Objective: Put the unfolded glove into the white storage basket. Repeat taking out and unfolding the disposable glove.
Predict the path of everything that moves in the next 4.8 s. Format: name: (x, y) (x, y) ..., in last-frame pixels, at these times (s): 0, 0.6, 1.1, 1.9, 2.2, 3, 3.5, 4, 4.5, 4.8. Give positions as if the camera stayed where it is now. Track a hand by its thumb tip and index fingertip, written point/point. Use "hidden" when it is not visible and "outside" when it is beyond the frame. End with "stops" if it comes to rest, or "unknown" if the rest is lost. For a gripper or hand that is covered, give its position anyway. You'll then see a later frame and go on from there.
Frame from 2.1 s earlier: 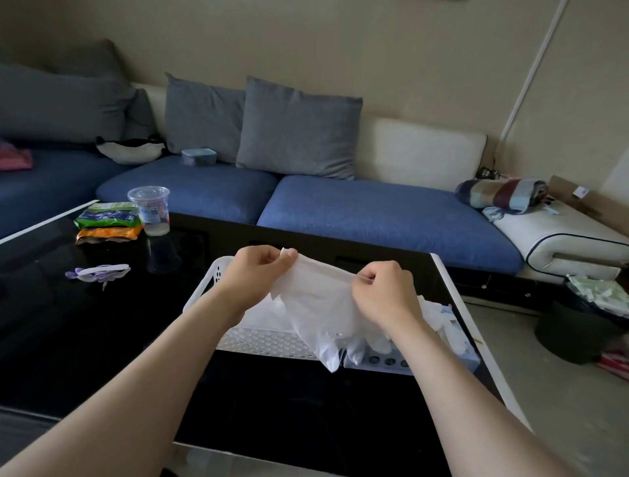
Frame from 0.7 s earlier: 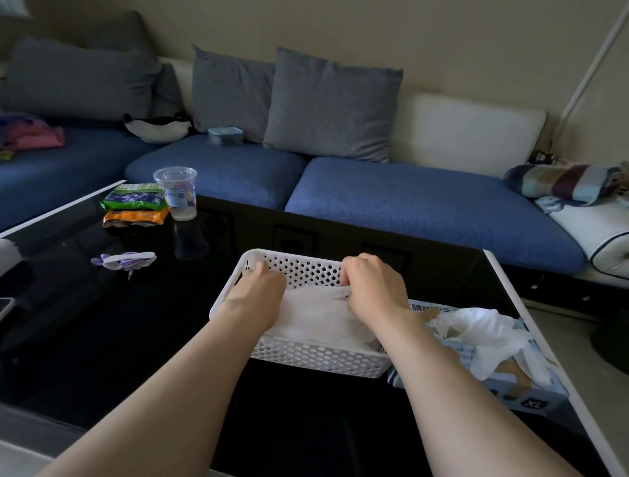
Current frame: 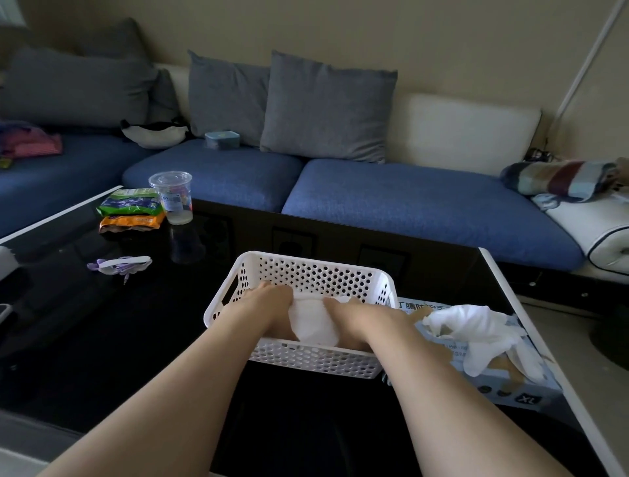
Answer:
white disposable glove: (476, 331) (476, 331) (473, 333) (487, 291) (489, 268) (437, 291) (438, 295) (438, 301) (464, 314) (447, 338)
left hand: (294, 343)/(287, 306) (384, 304)/(390, 307) (435, 335)/(428, 309) (444, 336)/(442, 310) (444, 288)/(445, 270) (414, 263)/(420, 256) (394, 249)/(406, 241) (395, 244)/(396, 249) (425, 230)/(421, 250) (391, 233)/(392, 257)
right hand: (329, 319)/(337, 296) (437, 297)/(414, 281) (473, 312)/(466, 311) (521, 250)/(501, 259) (527, 236)/(494, 241) (434, 268)/(430, 259) (449, 259)/(447, 241) (479, 287)/(468, 239) (468, 297)/(505, 312) (452, 297)/(449, 309)

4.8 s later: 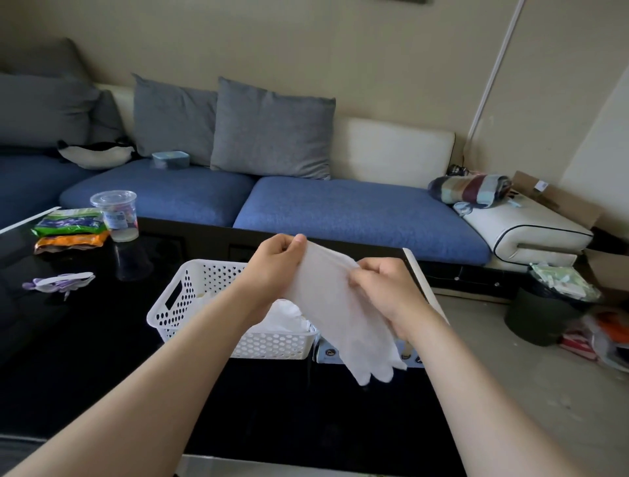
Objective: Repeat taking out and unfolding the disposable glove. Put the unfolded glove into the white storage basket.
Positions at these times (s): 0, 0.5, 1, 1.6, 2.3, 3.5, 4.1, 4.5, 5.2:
white disposable glove: (337, 305) (264, 295) (233, 300) (235, 304) (248, 308) (233, 306) stops
white disposable glove: (380, 308) (380, 308) (380, 308) (380, 308) (380, 308) (366, 305) (373, 302) (372, 281) (376, 259)
left hand: (302, 233)/(307, 253) (231, 266)/(245, 275) (202, 291)/(221, 293) (196, 305)/(209, 301) (246, 334)/(246, 293) (329, 303)/(323, 284) (348, 320)/(347, 295) (354, 327)/(350, 300) (359, 296)/(350, 282)
right hand: (351, 279)/(347, 287) (308, 263)/(304, 264) (280, 277)/(268, 266) (275, 281)/(281, 288) (283, 297)/(270, 291) (383, 308)/(371, 282) (378, 274)/(373, 283) (393, 253)/(386, 263) (411, 233)/(397, 246)

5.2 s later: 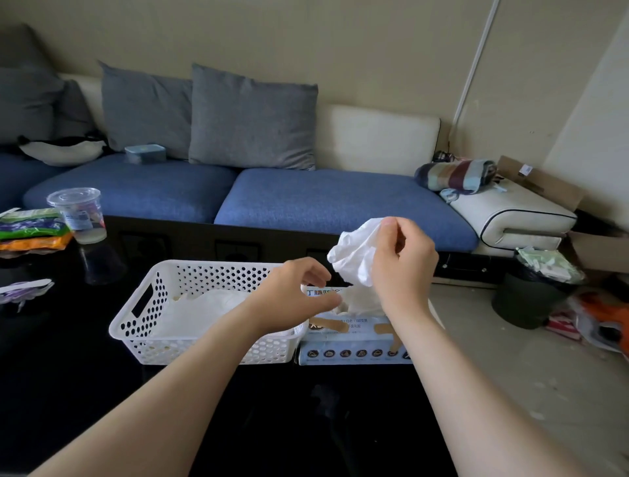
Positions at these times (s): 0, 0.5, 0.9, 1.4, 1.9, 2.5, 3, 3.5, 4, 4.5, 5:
white disposable glove: (356, 253) (325, 273) (322, 269) (310, 276) (302, 293) (293, 302) (287, 315) (275, 332) (268, 310) (248, 310) (202, 310)
left hand: (340, 294)/(331, 278) (300, 233)/(308, 250) (299, 260)/(316, 270) (293, 242)/(292, 249) (296, 245)/(290, 247) (301, 261)/(292, 259) (290, 257)/(285, 262) (271, 247)/(274, 251) (254, 244)/(256, 238) (224, 266)/(237, 267) (194, 291)/(207, 286)
right hand: (394, 223)/(380, 237) (344, 243)/(329, 245) (348, 246)/(331, 253) (325, 264)/(331, 256) (354, 262)/(358, 234) (304, 276)/(316, 282) (309, 280)/(325, 286) (291, 273)/(299, 281) (307, 256)/(298, 268) (297, 265)/(290, 267) (246, 265)/(252, 270)

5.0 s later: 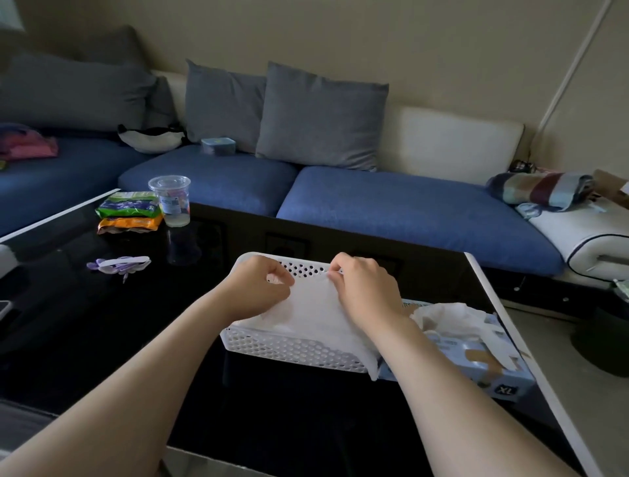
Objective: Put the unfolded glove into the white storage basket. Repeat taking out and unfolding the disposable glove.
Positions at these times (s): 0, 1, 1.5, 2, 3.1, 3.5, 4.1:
white disposable glove: (457, 321) (457, 321) (457, 321) (423, 317) (429, 312) (438, 296) (462, 264)
left hand: (281, 287)/(292, 284) (285, 330)/(279, 303) (295, 313)/(294, 300) (394, 309)/(378, 309) (431, 347)/(429, 304) (422, 350)/(422, 314) (434, 321)/(426, 306)
right hand: (332, 267)/(335, 273) (319, 346)/(317, 304) (320, 329)/(320, 288) (449, 325)/(434, 290) (452, 276)/(449, 287) (487, 255)/(480, 271) (535, 233)/(513, 240)

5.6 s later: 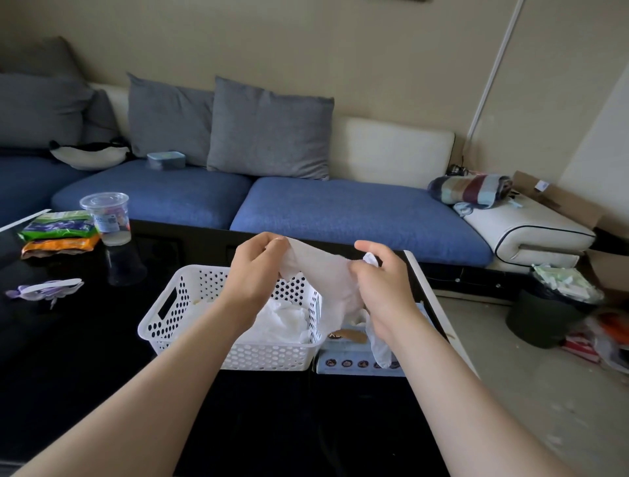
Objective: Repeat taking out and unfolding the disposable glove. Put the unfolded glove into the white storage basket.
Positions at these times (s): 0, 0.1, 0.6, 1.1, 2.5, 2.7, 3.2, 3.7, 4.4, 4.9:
white disposable glove: (329, 282) (332, 291) (333, 296) (338, 299) (329, 322) (309, 314) (268, 312) (243, 323) (242, 322) (257, 326)
left hand: (282, 244)/(291, 257) (284, 246)/(300, 257) (320, 276)/(322, 288) (321, 277)/(319, 289) (294, 252)/(303, 264) (277, 270)/(281, 259) (229, 281)/(247, 286) (204, 314)/(220, 294) (193, 309)/(209, 302) (246, 345)/(242, 308)
right hand: (356, 266)/(354, 238) (352, 264)/(350, 239) (349, 264)/(347, 265) (358, 240)/(353, 250) (343, 286)/(355, 302) (330, 281)/(332, 301) (281, 271)/(294, 279) (239, 284)/(260, 282) (240, 325)/(249, 300) (284, 334)/(264, 315)

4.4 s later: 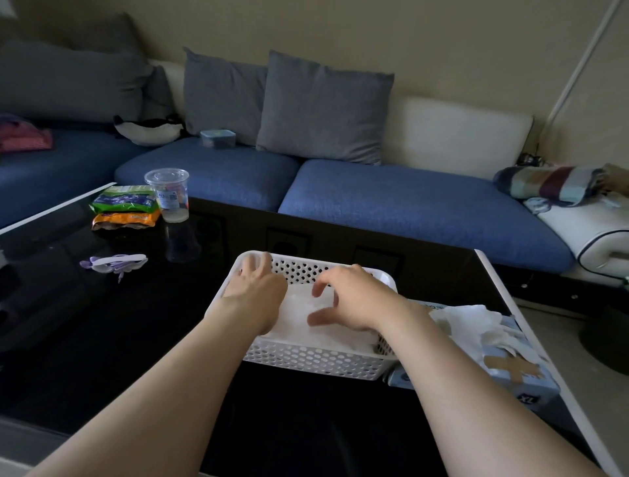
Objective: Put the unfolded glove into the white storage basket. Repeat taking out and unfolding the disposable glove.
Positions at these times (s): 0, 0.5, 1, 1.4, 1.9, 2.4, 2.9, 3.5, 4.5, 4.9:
white disposable glove: (305, 317) (319, 322) (283, 309) stops
white disposable glove: (472, 327) (472, 327) (472, 327) (472, 327) (475, 334) (486, 316) (529, 280) (484, 285) (432, 325) (439, 332)
left hand: (257, 299)/(272, 293) (310, 343)/(302, 300) (329, 299)/(333, 302) (396, 306)/(401, 301) (440, 330)/(443, 303) (459, 351)/(454, 311) (459, 346)/(464, 324) (424, 280)/(436, 280) (416, 262)/(399, 269) (408, 243)/(398, 268)
right hand: (307, 322)/(315, 294) (354, 337)/(329, 312) (354, 302)/(351, 288) (446, 319)/(443, 286) (472, 294)/(461, 310) (490, 275)/(500, 309) (558, 236)/(536, 264) (517, 253)/(508, 260) (413, 300)/(405, 287) (458, 312)/(470, 316)

